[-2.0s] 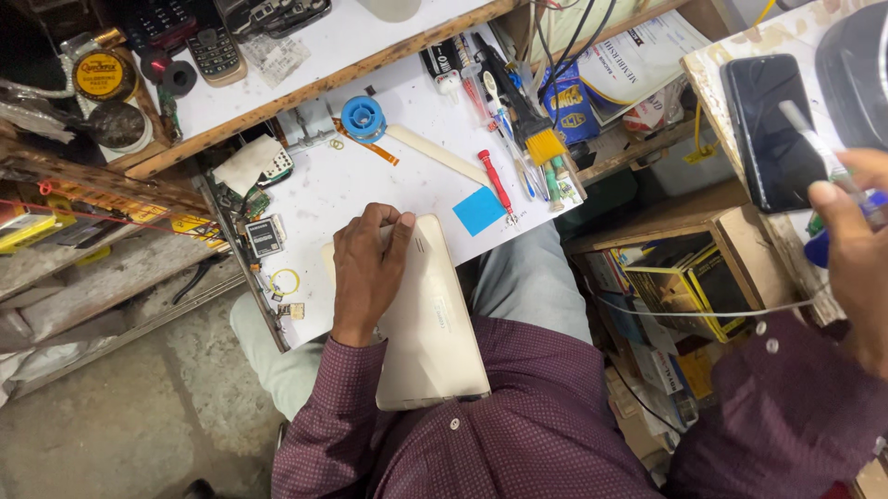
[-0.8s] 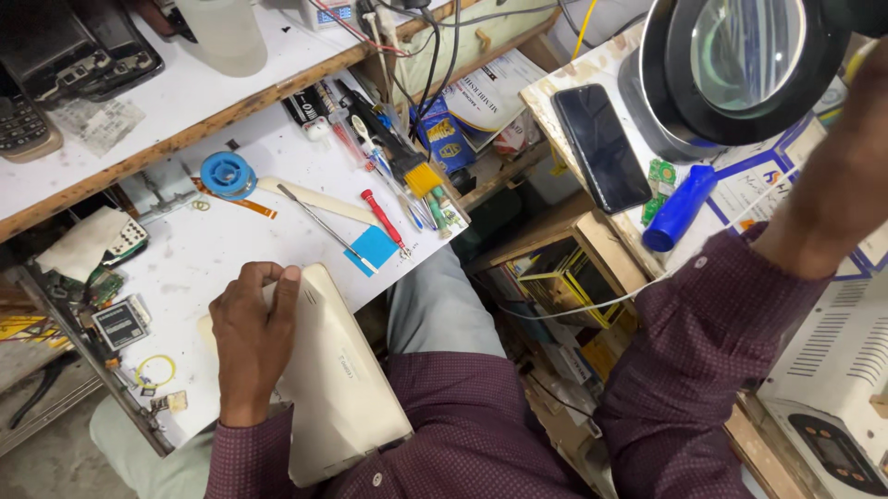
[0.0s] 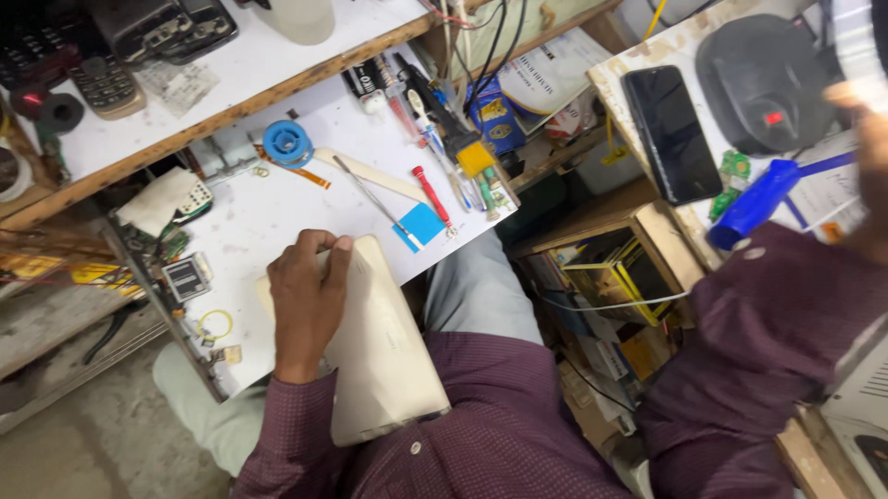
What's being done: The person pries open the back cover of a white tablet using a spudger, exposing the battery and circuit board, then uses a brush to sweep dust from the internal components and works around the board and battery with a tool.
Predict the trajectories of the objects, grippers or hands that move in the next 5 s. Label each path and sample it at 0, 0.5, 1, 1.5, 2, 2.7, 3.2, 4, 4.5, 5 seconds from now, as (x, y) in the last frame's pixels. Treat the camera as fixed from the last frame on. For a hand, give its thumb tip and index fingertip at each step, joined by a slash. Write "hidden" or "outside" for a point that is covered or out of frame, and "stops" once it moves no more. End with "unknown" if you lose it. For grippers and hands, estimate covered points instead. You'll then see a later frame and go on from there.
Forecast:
white tablet: (377, 344) (377, 342) (373, 341) (369, 344) (371, 345) (369, 354) (368, 355) stops
white tablet back cover: (377, 344) (377, 342) (373, 341) (369, 344) (371, 345) (366, 354) (365, 356) stops
metal spudger: (376, 202) (376, 202) (376, 202) (363, 186) (397, 191) (429, 242) (419, 252) (424, 254) (426, 266) (422, 273)
black magnifying lamp: (807, 64) (752, 87) (752, 87) (752, 87) (752, 87) (752, 87) hidden hidden hidden hidden
left hand: (346, 244)/(335, 247) (347, 241)/(337, 246) (344, 240)/(334, 248) (353, 246)/(330, 254) (373, 255)/(323, 261) (353, 257)/(313, 272) (350, 259)/(310, 275) (339, 256)/(312, 270) stops

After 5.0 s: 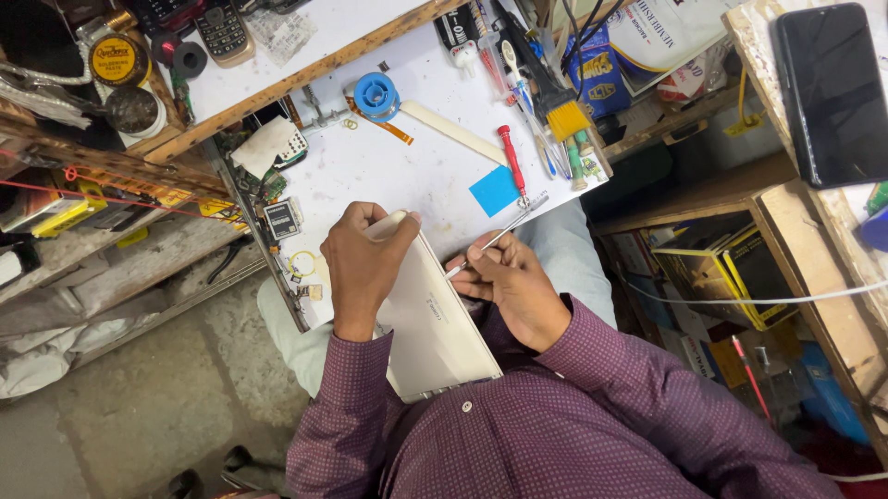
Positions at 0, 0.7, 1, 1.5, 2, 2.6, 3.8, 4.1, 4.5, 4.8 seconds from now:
metal spudger: (497, 237) (504, 233) (499, 231) (482, 210) (484, 217) (511, 231) (542, 277) (538, 279) (496, 281) (455, 276)
left hand: (414, 217)/(387, 227) (407, 215)/(387, 221) (408, 215)/(388, 222) (407, 216)/(386, 221) (405, 218)/(388, 222) (414, 228)/(385, 216) (406, 225)/(386, 212) stops
right hand: (476, 249)/(476, 253) (478, 251)/(479, 248) (491, 233)/(492, 227) (458, 223)/(461, 221) (455, 225)/(453, 231) (473, 238)/(469, 242) (511, 294)/(511, 294) (518, 294)/(509, 301) (488, 300)/(475, 296) (466, 302)/(455, 312)

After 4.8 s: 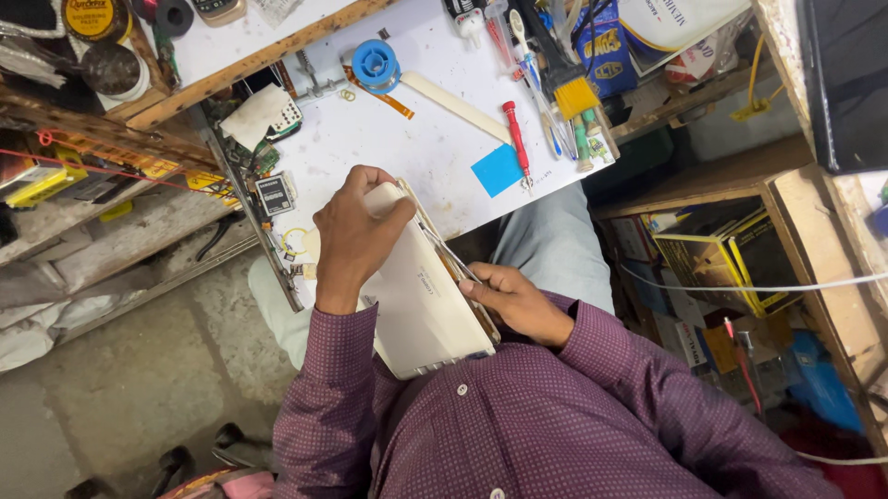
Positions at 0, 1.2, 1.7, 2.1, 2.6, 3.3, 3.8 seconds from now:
white tablet: (422, 287) (436, 190) (426, 177) stops
white tablet back cover: (415, 290) (436, 190) (426, 177) stops
metal spudger: (452, 258) (498, 157) (497, 143) (494, 147) (489, 159) (490, 163) (501, 147)
left hand: (409, 203)/(388, 186) (401, 258)/(378, 231) (432, 300)/(381, 233) (422, 283)/(393, 244) (424, 282)/(400, 250) (423, 282)/(399, 253) (429, 283)/(392, 249)
right hand: (463, 285)/(451, 294) (503, 189)/(483, 191) (499, 177)/(483, 172) (498, 175)/(490, 163) (502, 181)/(499, 163) (494, 185)/(499, 162) (501, 177)/(497, 166)

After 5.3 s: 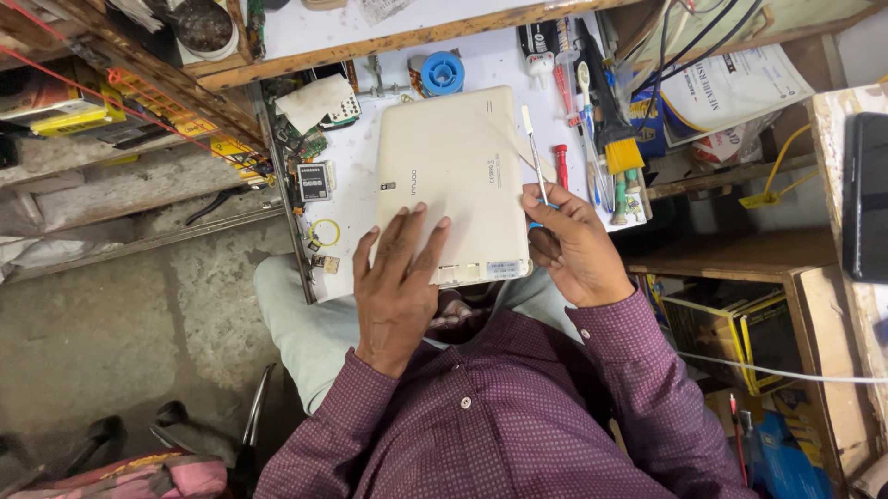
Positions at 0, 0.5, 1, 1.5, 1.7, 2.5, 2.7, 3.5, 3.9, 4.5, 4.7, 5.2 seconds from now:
white tablet: (452, 187) (497, 203) (463, 194) (461, 192) (460, 193) (466, 196) (471, 196) (511, 196) stops
white tablet back cover: (452, 187) (426, 187) (307, 189) (254, 194) (254, 198) (272, 211) (284, 228) (321, 264) (355, 264) (397, 246) (395, 231) (392, 225)
metal spudger: (536, 159) (568, 188) (562, 242) (548, 248) (542, 244) (556, 243) (566, 245) (610, 245) stops
left hand: (424, 256)/(442, 221) (373, 275)/(403, 243) (297, 284)/(310, 276) (247, 297)/(253, 271) (244, 296)/(247, 267) (254, 305)/(246, 280) (250, 316)/(244, 289) (302, 340)/(197, 318) (332, 342)/(312, 318) (376, 322)/(391, 324) (377, 308)/(393, 308) (384, 308)/(402, 306)
right hand: (534, 195)/(525, 197) (559, 213)/(547, 209) (548, 265)/(545, 255) (537, 269)/(525, 273) (534, 264)/(519, 274) (541, 269)/(523, 256) (547, 268)/(532, 250) (588, 266)/(572, 250) stops

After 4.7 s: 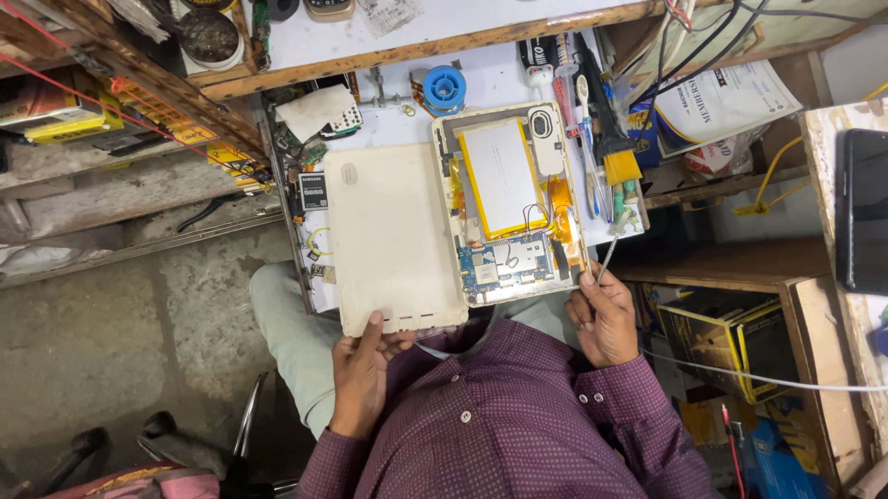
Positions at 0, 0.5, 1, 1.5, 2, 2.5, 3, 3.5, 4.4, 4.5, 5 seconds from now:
white tablet: (509, 204) (508, 205) (499, 209) (478, 218) (463, 219) (456, 220) (459, 217) (451, 212) (441, 230) (442, 229) (458, 228)
white tablet back cover: (394, 240) (388, 233) (334, 220) stops
metal spudger: (610, 249) (608, 252) (592, 259) (577, 261) (563, 266) (550, 269) (555, 264) (546, 260) (530, 137) stops
left hand: (375, 316)/(390, 317) (382, 316)/(399, 314) (421, 357)/(425, 365) (425, 213)/(401, 175) (420, 200)/(402, 173) (412, 198)/(406, 183) (415, 211)/(412, 183) (436, 259)/(400, 199) (421, 271)/(391, 211) (421, 271)/(393, 210) (427, 274)/(408, 204)
right hand: (587, 274)/(570, 259) (584, 276)/(568, 261) (573, 278)/(557, 263) (554, 285)/(538, 270) (541, 290)/(524, 277) (530, 293)/(512, 277) (535, 290)/(518, 274) (528, 287)/(510, 274) (551, 179)/(534, 154) (550, 172)/(534, 148) (516, 187)/(511, 150)

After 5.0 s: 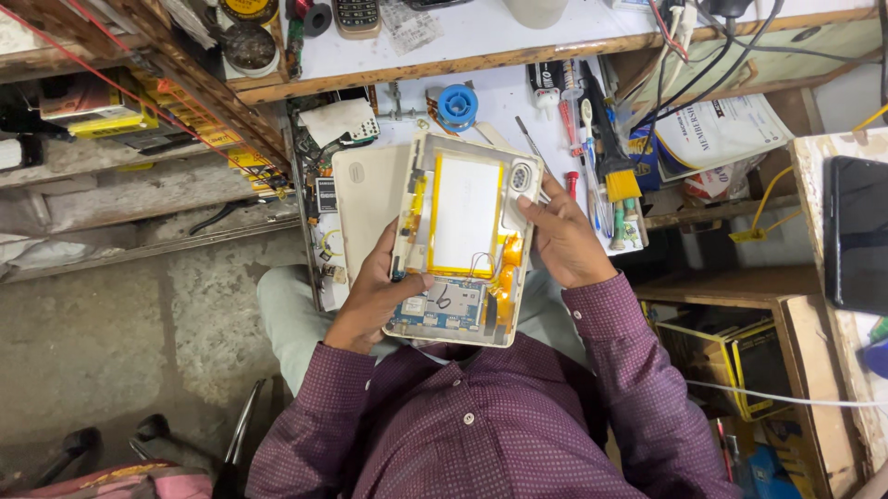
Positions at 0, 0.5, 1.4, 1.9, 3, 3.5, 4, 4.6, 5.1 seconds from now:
white tablet: (465, 238) (469, 208) (476, 250) (519, 230) (513, 242) (480, 243) (408, 247) (429, 261) (431, 261)
black brush with yellow bristles: (612, 152) (612, 152) (612, 152) (612, 152) (612, 152) (612, 152) (612, 152) (608, 146) (637, 184)
left hand: (433, 281)/(418, 214) (352, 241)/(393, 218) (427, 219)/(432, 198) (419, 238)/(419, 196) (435, 210)/(434, 200) (412, 222)/(397, 195) (361, 223)/(344, 201) (386, 235)/(374, 206) (388, 236)/(374, 204)
right hand: (522, 201)/(518, 167) (534, 208)/(534, 182) (578, 263)/(552, 249) (565, 288)/(558, 263) (552, 307)/(548, 280) (519, 315)/(521, 276) (528, 305)/(520, 293) (595, 183)/(617, 160) (668, 207)/(654, 199)

